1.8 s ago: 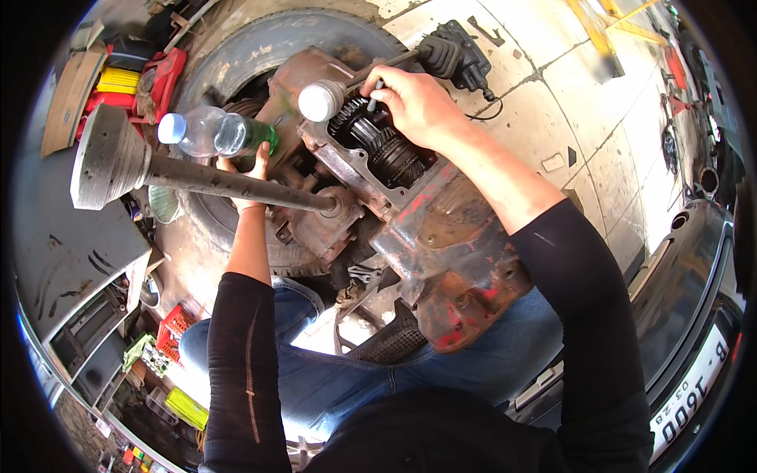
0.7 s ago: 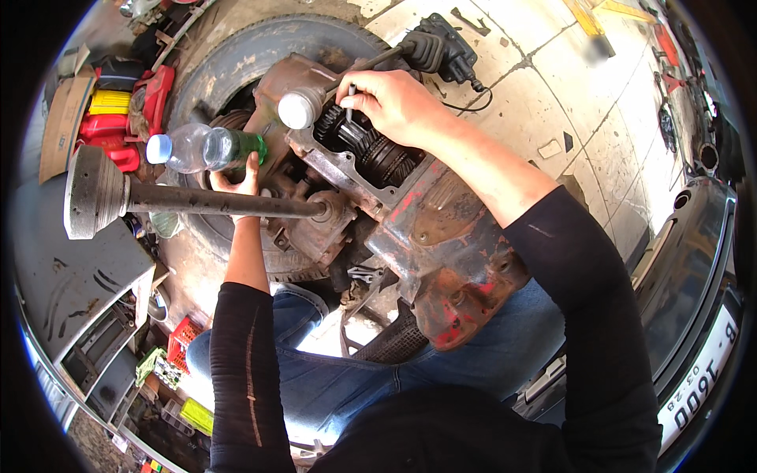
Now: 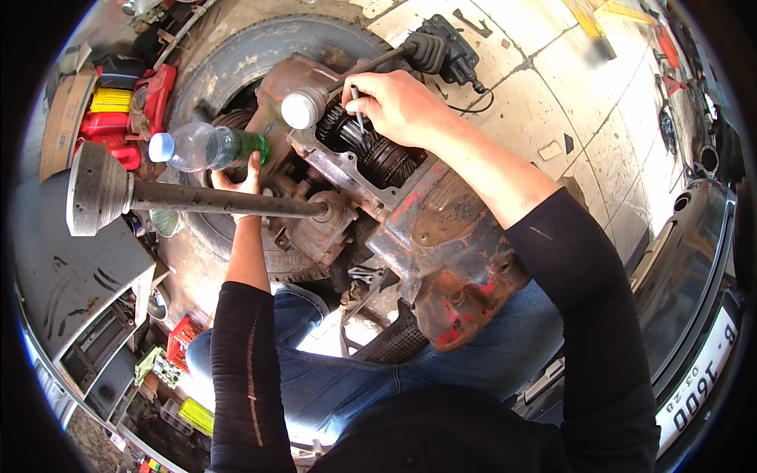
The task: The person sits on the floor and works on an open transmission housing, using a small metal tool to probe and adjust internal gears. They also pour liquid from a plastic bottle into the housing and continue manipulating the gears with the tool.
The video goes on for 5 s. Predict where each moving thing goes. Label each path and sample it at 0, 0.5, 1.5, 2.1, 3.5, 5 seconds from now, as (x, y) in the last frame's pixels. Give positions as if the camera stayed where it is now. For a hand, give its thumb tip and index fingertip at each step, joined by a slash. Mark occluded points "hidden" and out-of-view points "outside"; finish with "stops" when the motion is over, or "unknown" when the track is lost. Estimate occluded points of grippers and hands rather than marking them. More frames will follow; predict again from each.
right hand: (350, 103)/(349, 99) (350, 104)/(347, 99) (350, 105)/(350, 99) (355, 97)/(351, 93) (352, 98)/(364, 90) (354, 97)/(362, 90)

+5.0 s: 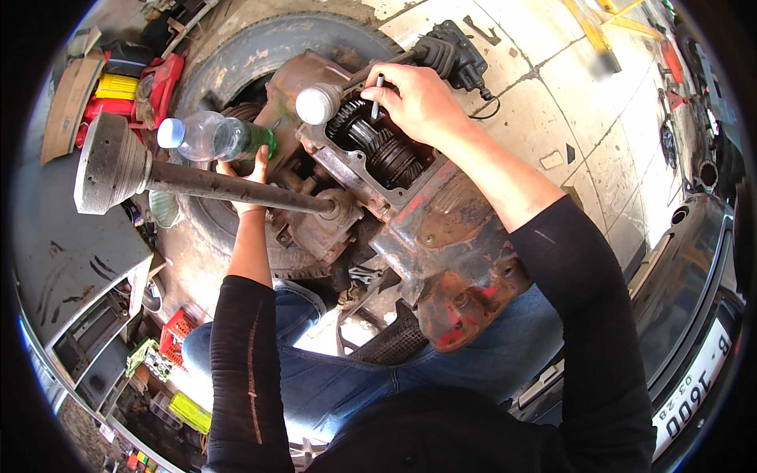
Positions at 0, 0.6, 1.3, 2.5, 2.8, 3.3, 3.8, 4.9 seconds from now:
small brush with thin silver handle: (377, 98) (366, 114) (370, 111) (364, 111) (364, 110) (364, 112) (361, 108) (357, 123)
right hand: (365, 97)/(372, 90) (355, 114)/(360, 105) (360, 112)/(365, 106) (355, 110)/(357, 103) (352, 111)/(355, 104) (353, 112)/(354, 105) (354, 108)/(356, 101) (351, 125)/(350, 119)

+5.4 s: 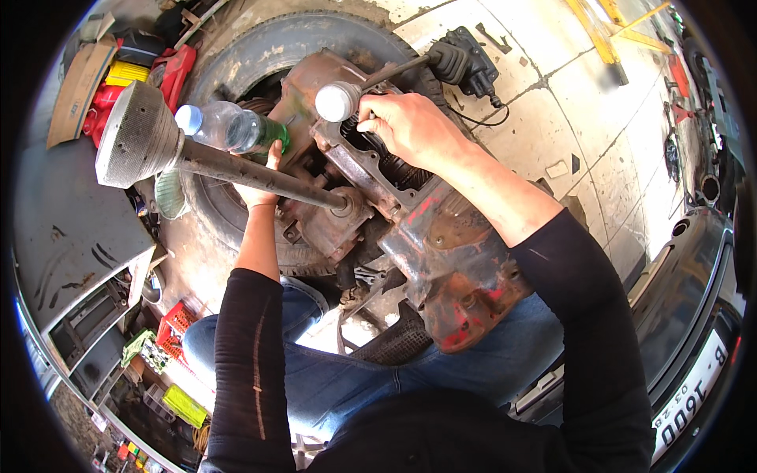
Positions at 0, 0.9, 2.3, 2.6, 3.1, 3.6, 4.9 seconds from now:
small brush with thin silver handle: (373, 123) (405, 105) (410, 108) (414, 108) (412, 111) stops
right hand: (365, 122)/(368, 116) (397, 94)/(404, 95) (403, 97)/(414, 98) (409, 95)/(418, 100) (406, 102)/(416, 98) (401, 111)/(399, 106) (427, 108)/(411, 107)

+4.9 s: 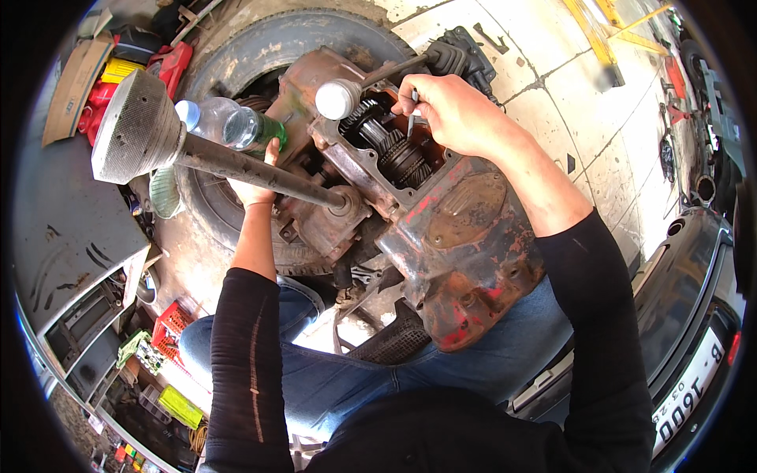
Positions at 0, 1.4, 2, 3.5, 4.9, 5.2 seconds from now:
clear plastic bottle with blue cap and green liquid: (233, 125) (236, 126) (237, 125) (233, 126) (247, 117) (244, 122)
small brush with thin silver handle: (412, 115) (398, 113) (407, 109) (401, 115) (435, 148) (416, 158)
left hand: (278, 143)/(233, 137) (279, 143)/(239, 138) (279, 143)/(241, 139) (279, 144)/(232, 138) (285, 137)/(248, 134) (284, 138)/(248, 135)
right hand: (427, 107)/(410, 106) (411, 124)/(397, 119) (419, 105)/(415, 106) (402, 110)/(393, 102) (442, 143)/(444, 144) (425, 144)/(429, 151)

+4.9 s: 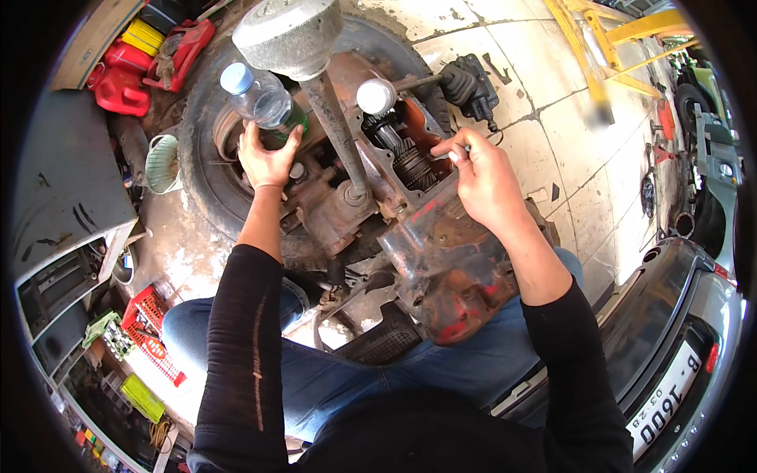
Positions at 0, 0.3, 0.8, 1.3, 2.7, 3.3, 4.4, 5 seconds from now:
clear plastic bottle with blue cap and green liquid: (266, 103) (261, 107) (253, 115) (246, 112) (204, 133) (234, 287) (359, 229) (357, 231)
small brush with thin silver handle: (448, 156) (427, 164) (443, 143) (453, 138) (448, 130) (522, 125) stops
left hand: (300, 129)/(263, 120) (298, 130)/(261, 122) (292, 136)/(253, 120) (291, 134)/(255, 120) (249, 153)/(217, 134) (290, 306)/(230, 271) (360, 280)/(327, 248) (349, 285)/(320, 249)
right hand: (455, 152)/(457, 153) (437, 153)/(440, 159) (448, 136)/(453, 137) (465, 132)/(460, 129) (446, 130)/(443, 125) (538, 106)/(535, 108) (538, 98)/(536, 98) (543, 97)/(539, 97)

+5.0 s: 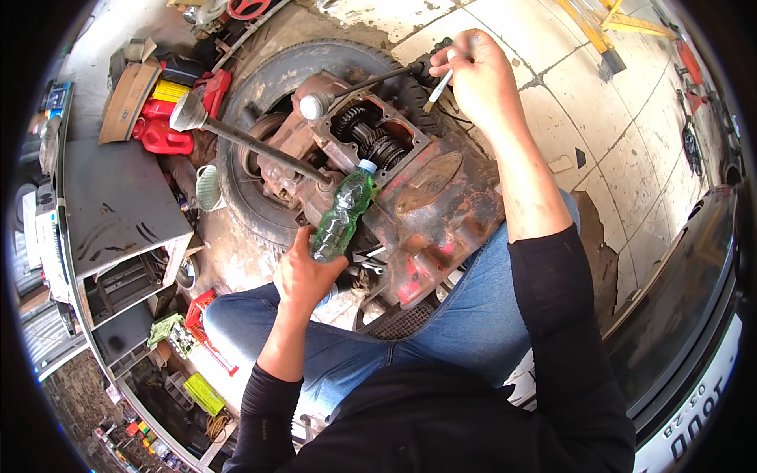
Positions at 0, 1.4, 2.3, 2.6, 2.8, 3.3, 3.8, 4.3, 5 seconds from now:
clear plastic bottle with blue cap and green liquid: (343, 213) (311, 223) (286, 210) (300, 208) (291, 208) (298, 209) (302, 222) (307, 190) (307, 163)
left hand: (338, 259)/(314, 231) (292, 268)/(266, 229) (263, 247)/(255, 193) (274, 252)/(266, 196) (268, 247)/(259, 194) (271, 257)/(259, 203) (279, 262)/(264, 210) (285, 233)/(267, 194) (284, 203)/(273, 163)

